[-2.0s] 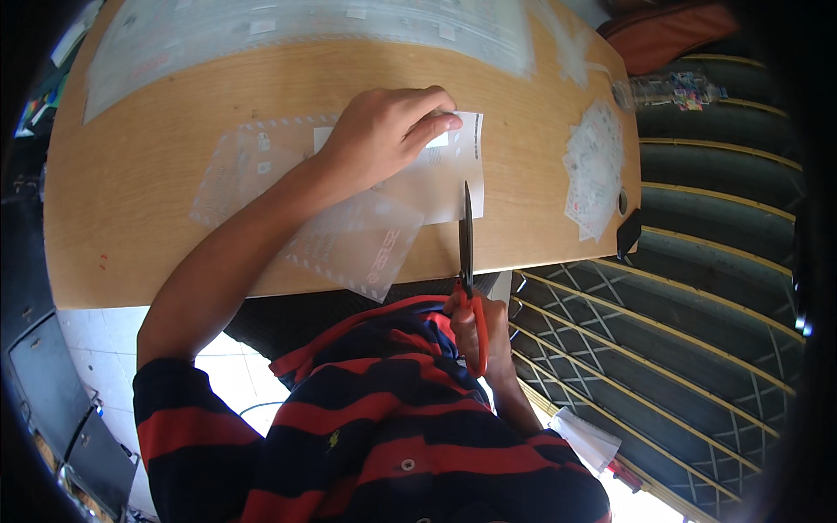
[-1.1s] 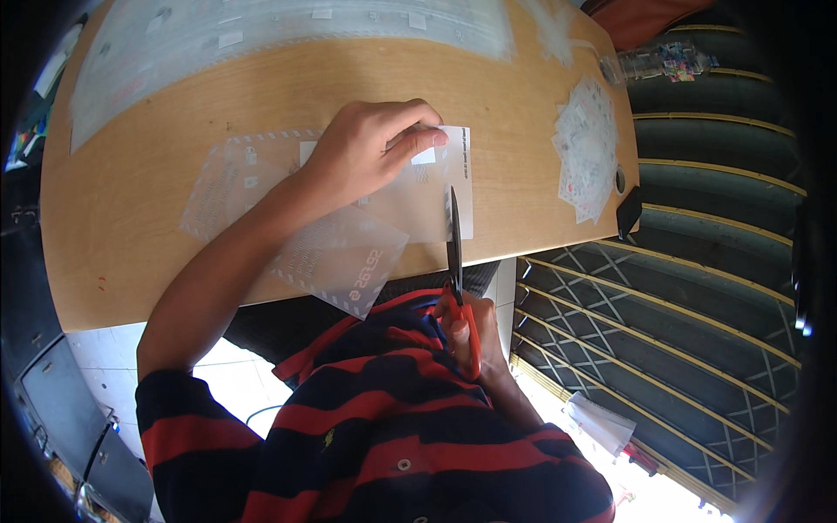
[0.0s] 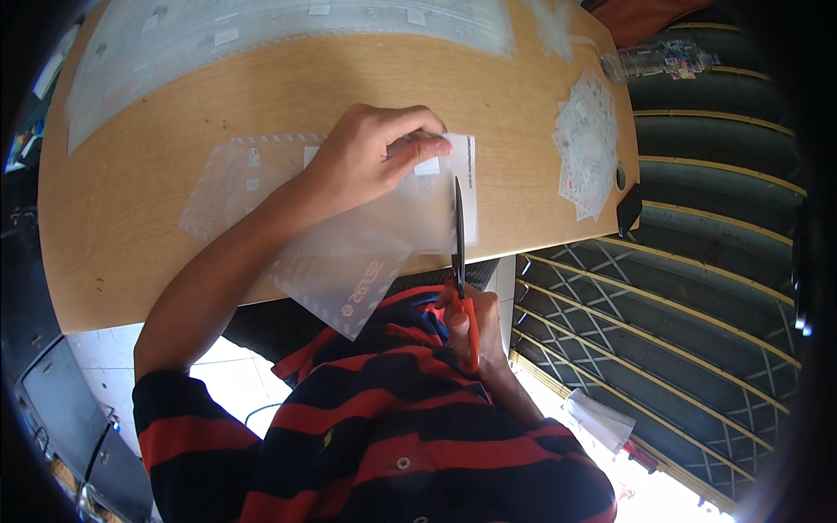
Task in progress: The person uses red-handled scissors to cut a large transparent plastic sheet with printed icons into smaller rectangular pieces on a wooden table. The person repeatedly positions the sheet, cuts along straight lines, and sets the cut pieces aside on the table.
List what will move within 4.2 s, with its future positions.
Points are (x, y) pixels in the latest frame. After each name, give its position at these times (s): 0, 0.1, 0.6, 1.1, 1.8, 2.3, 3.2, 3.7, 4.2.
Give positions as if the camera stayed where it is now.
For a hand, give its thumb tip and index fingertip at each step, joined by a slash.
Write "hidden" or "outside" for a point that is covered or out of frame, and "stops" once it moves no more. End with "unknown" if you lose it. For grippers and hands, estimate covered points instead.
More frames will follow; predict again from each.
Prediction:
red-handled scissors: (462, 277) (461, 277) (461, 276) (461, 276) (461, 275) (461, 272) (455, 253) (497, 273) (438, 309)
clear plastic piece with icons: (356, 196) (356, 203) (357, 208) (357, 213) (358, 219) (357, 220) (347, 195) (301, 155) (301, 155)
narrow plastic strip with black text: (468, 190) (467, 200) (469, 203) (472, 208) (474, 210) (475, 209) (440, 177) (437, 173) (511, 42)
left hand: (441, 151)/(432, 144) (446, 160)/(436, 154) (447, 164)/(437, 161) (450, 172)/(437, 171) (454, 184)/(439, 183) (460, 189)/(439, 188) (416, 134)/(402, 130) (426, 213)/(434, 166) (516, 56)/(521, 41)
right hand: (447, 317)/(443, 308) (445, 318)/(443, 310) (456, 321)/(440, 303) (459, 317)/(437, 303) (449, 314)/(438, 303) (460, 309)/(446, 314) (433, 281)/(437, 292) (476, 295)/(472, 301) (431, 335)/(444, 322)

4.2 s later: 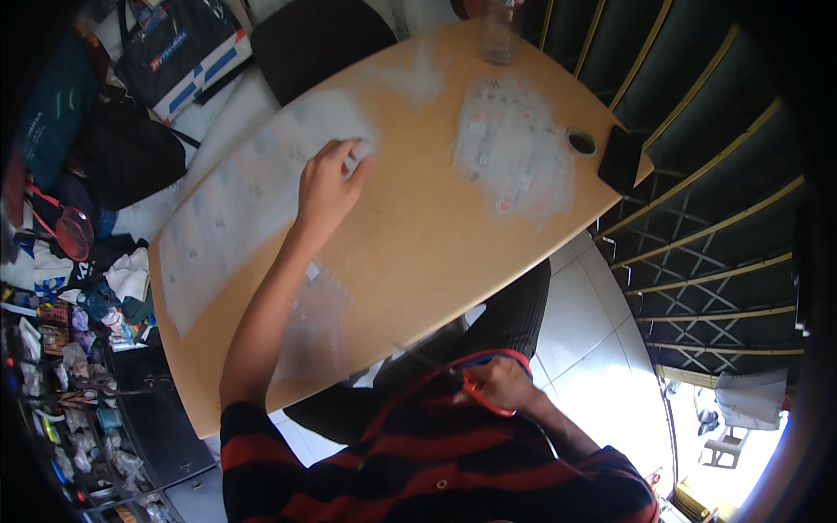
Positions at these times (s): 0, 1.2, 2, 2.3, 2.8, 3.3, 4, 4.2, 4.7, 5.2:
red-handled scissors: (460, 377) (464, 379) (436, 382) (445, 385) (458, 373) (475, 333) (473, 327) (459, 331) stops
clear plastic piece with icons: (303, 307) (312, 275) (278, 282) (330, 300) (359, 287) (375, 274) (374, 283) stops
left hand: (368, 161)/(364, 146) (318, 263)/(297, 224) (237, 304)/(236, 298) (309, 360)/(301, 355) (361, 319)/(345, 297) (367, 279)/(348, 249) (369, 292)/(357, 258) stops
right hand: (456, 401)/(475, 386) (467, 414)/(460, 389) (433, 414)/(433, 389) (449, 415)/(444, 400) (459, 400)/(471, 394) (470, 350)/(495, 365) (468, 346)/(505, 359) (453, 354)/(487, 362) stops

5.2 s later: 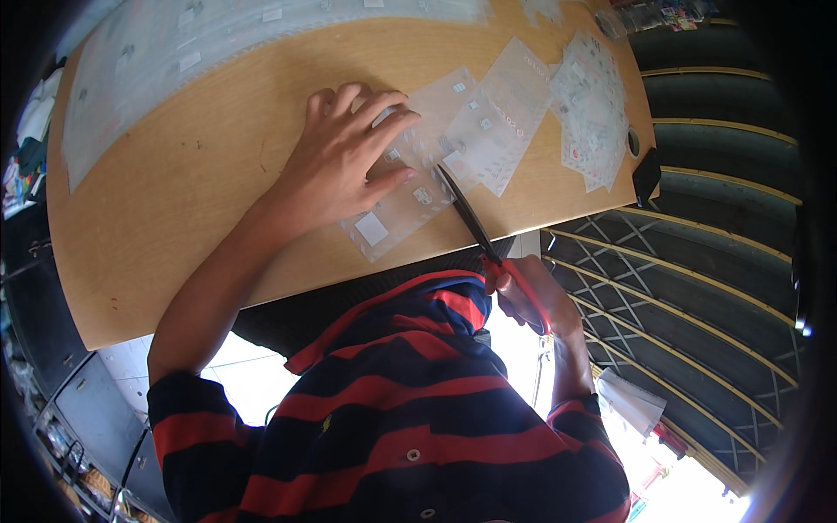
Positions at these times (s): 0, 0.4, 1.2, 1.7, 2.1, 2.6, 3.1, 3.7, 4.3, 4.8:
red-handled scissors: (492, 254) (489, 255) (487, 248) (478, 261) (467, 272) (458, 267) stops
clear plastic piece with icons: (415, 163) (418, 161) (420, 164) (408, 174) (408, 183) (416, 200) (409, 208) (400, 218) (385, 241) (372, 258)
left hand: (403, 169)/(413, 118) (406, 170)/(412, 116) (410, 190)/(422, 125) (390, 134)/(382, 106) (395, 153)/(387, 146) (404, 171)/(389, 170) unknown
right hand: (504, 280)/(494, 298) (486, 274)/(495, 301) (488, 273)/(494, 291) (476, 284)/(482, 299) (479, 306)/(466, 307) (460, 305)/(457, 298) (464, 304)/(448, 299) (458, 300)/(448, 294) (445, 300)/(449, 293) (447, 302)/(448, 293)

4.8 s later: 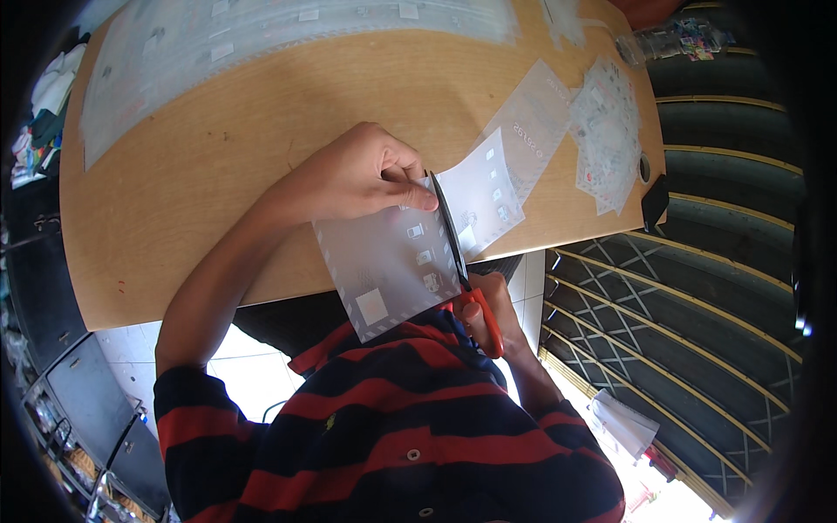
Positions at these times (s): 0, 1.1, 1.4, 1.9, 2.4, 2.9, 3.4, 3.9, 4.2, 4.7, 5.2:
red-handled scissors: (464, 277) (512, 282) (525, 289) (513, 280) (479, 304) (461, 319) (477, 320) (480, 333) (477, 333) (474, 321) (473, 320)
clear plastic piece with icons: (388, 264) (416, 203) (444, 205) (410, 225) (533, 91) (606, 121) (606, 132) stops
clear plastic piece with icons: (481, 196) (481, 196) (481, 196) (446, 212) (542, 112) (609, 136) (609, 146) stops
clear plastic piece with red logo: (526, 131) (526, 131) (526, 131) (526, 131) (526, 131) (526, 131) (463, 175) (429, 216) (427, 218) (427, 231) (420, 232)
left hand: (433, 209)/(413, 202) (439, 147)/(418, 152) (459, 154)/(458, 124) (418, 275)/(452, 253) (518, 42)/(494, 31) (602, 109)/(595, 78) (417, 218)/(448, 167) (402, 271)/(406, 245) (405, 272)/(418, 258) (415, 283)/(425, 272) (413, 285)/(422, 271)
right hand: (458, 313)/(457, 304) (507, 320)/(482, 309) (530, 310)/(492, 310) (505, 296)/(486, 301) (470, 324)/(476, 312) (451, 329)/(460, 320) (470, 346)/(472, 332) (489, 380)/(464, 349) (485, 368)/(466, 353) (479, 344)/(464, 351) (476, 338)/(472, 359)

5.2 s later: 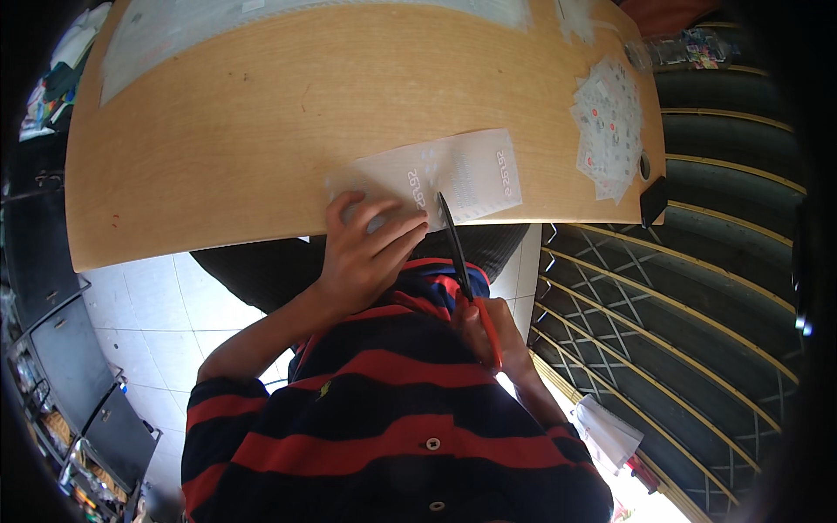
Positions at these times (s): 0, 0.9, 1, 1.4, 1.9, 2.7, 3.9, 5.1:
red-handled scissors: (467, 288) (461, 279) (463, 279) (454, 273) (447, 258) (488, 240) (454, 264) (446, 254)
clear plastic piece with red logo: (421, 186) (423, 208) (425, 207) (417, 209) (385, 207) (386, 147) (604, 117) (603, 121)
clear plastic piece with red logo: hidden hidden hidden (483, 188) (483, 188) (483, 188) (608, 127) (611, 129)
left hand: (409, 244)/(420, 228) (414, 259)/(424, 248) (415, 259)/(423, 250) (414, 258)/(422, 253) (400, 255)/(417, 248) (403, 176)/(407, 162) (602, 119)/(614, 90) outside
right hand: (469, 303)/(462, 332) (456, 301)/(454, 323) (456, 300)/(454, 323) (447, 285)/(452, 321) (438, 264)/(449, 310) (497, 262)/(464, 287) (462, 251)/(445, 300) (462, 242)/(450, 290)

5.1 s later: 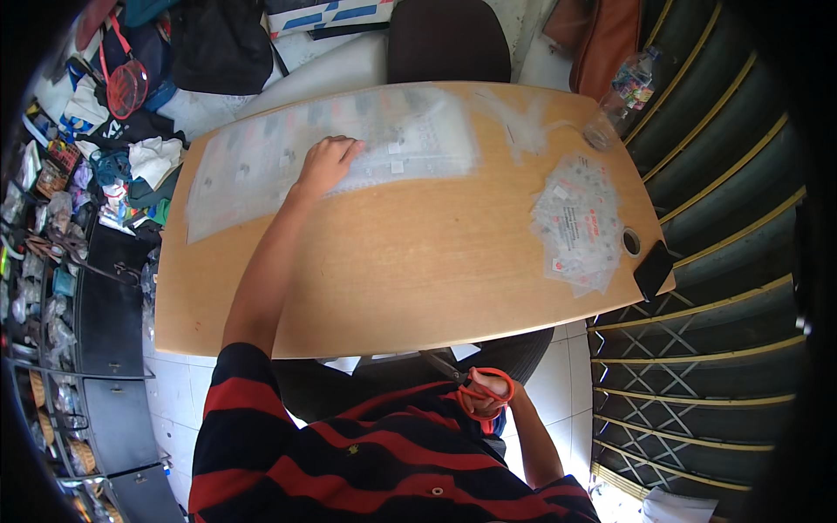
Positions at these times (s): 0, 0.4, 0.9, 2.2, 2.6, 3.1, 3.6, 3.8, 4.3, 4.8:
red-handled scissors: (464, 379) (463, 379) (462, 381) (465, 378) (465, 383) (468, 405) (474, 406) (490, 392) (476, 399) (484, 395)
large printed transparent plastic sheet: (327, 146) (330, 145) (333, 148) (286, 135) (317, 215) (320, 220) (325, 220) (324, 225) (321, 237) (325, 246)
left hand: (360, 149)/(357, 145) (361, 153)/(358, 142) (408, 151)/(410, 124) (166, 159)/(152, 152) (178, 270)/(139, 283) (374, 193)/(364, 161) (369, 246)/(349, 208) (378, 293)/(359, 249) (346, 166)/(330, 152) (343, 230)/(325, 202)
right hand: (476, 367)/(472, 411) (475, 367)/(471, 411) (471, 366)/(468, 409) (473, 365)/(470, 408) (478, 364)/(472, 411) (471, 403)/(466, 428) (473, 434)/(468, 420) (491, 420)/(476, 410) (481, 423)/(469, 417) (486, 419)/(473, 413)

